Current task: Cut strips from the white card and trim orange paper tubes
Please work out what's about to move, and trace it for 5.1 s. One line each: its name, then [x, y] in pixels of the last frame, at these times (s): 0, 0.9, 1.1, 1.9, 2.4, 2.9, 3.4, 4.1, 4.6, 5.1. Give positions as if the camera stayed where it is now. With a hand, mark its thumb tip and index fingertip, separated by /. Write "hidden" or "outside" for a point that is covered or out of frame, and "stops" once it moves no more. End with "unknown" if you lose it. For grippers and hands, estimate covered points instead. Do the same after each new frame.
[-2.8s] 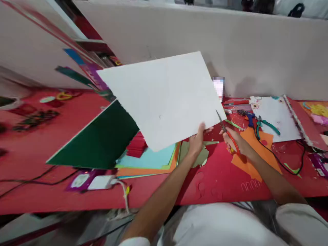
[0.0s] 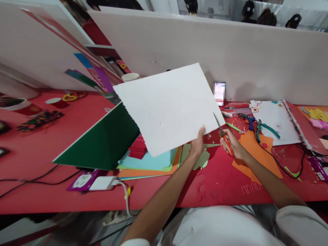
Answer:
large white card: [170, 107] [163, 106] [166, 108] [170, 105] [169, 106] [173, 107] [175, 107] [168, 104] stops
left hand: [203, 125]/[207, 133] [212, 128]/[210, 144] [211, 127]/[210, 144] [205, 127]/[207, 141] [207, 126]/[207, 141] [211, 128]/[208, 143] [211, 127]/[209, 143] [206, 125]/[206, 140] [208, 126]/[206, 141] [211, 128]/[207, 142]
right hand: [218, 140]/[220, 135] [221, 136]/[221, 141] [222, 136]/[220, 141] [216, 146]/[219, 143] [220, 140]/[217, 139] [226, 136]/[225, 147] [222, 134]/[218, 144] [217, 142]/[221, 129] [223, 137]/[220, 129] [224, 134]/[222, 130]

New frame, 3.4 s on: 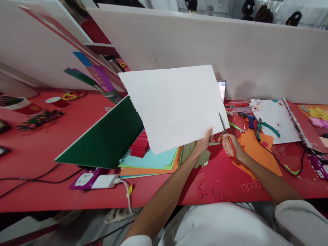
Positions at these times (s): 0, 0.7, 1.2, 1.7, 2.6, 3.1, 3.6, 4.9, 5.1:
large white card: [175, 106] [169, 102] [169, 103] [169, 103] [173, 102] [171, 102] [169, 103] [168, 101] [167, 101]
right hand: [223, 133]/[218, 142] [218, 140]/[221, 128] [224, 135]/[220, 127] [225, 132]/[223, 128] [223, 132]/[222, 130] [225, 131]/[227, 120] [226, 129]/[229, 117] [227, 131]/[219, 124] [222, 132]/[219, 121]

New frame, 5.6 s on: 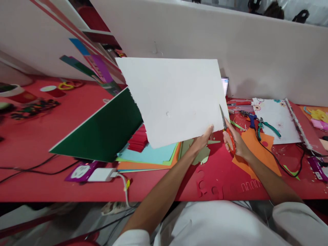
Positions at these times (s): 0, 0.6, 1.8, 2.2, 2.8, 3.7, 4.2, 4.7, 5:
large white card: [174, 99] [176, 99] [179, 98] [178, 98] [184, 104] [185, 105] [186, 104] [187, 105] [189, 104]
scissors with red and yellow handles: [225, 126] [228, 127] [229, 127] [230, 126] [230, 125] stops
left hand: [214, 123]/[209, 138] [216, 126]/[210, 139] [217, 127]/[211, 140] [216, 126]/[210, 139] [219, 127]/[213, 141] [220, 130]/[214, 143] stops
right hand: [221, 133]/[222, 118] [225, 128]/[225, 119] [229, 127]/[224, 122] unknown

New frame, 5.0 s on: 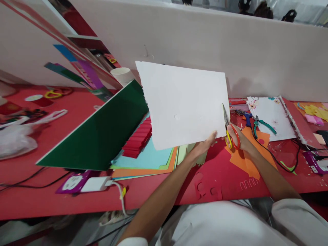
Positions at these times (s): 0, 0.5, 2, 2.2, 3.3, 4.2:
large white card: [182, 106] [183, 108] [184, 109] [184, 109] [185, 109] [188, 110]

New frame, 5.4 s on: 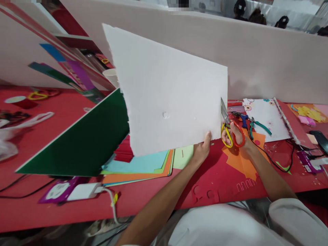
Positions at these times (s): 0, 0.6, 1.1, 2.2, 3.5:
large white card: [168, 97] [127, 99] hidden [176, 73] [192, 87]
scissors with red and yellow handles: [227, 122] [223, 142] [240, 122] [225, 126] [224, 129]
left hand: [210, 131]/[210, 136] [185, 121]/[191, 134] unknown
right hand: [231, 122]/[224, 139] [228, 149]/[223, 150] [232, 121]/[235, 121] [222, 133]/[218, 132] [222, 130]/[217, 135]

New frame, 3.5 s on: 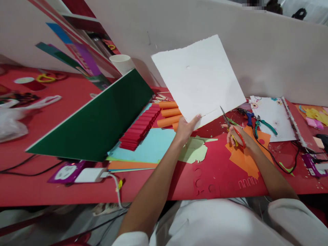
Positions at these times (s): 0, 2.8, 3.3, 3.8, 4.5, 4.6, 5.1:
large white card: [200, 80] [201, 83] [200, 78] [203, 82] [204, 80] [204, 81] [164, 57]
left hand: [200, 114]/[199, 112] [200, 114]/[198, 112] [200, 115]/[198, 112] [204, 117]/[201, 115] [203, 116]/[201, 115] [202, 116]/[201, 115] [187, 107]/[184, 109]

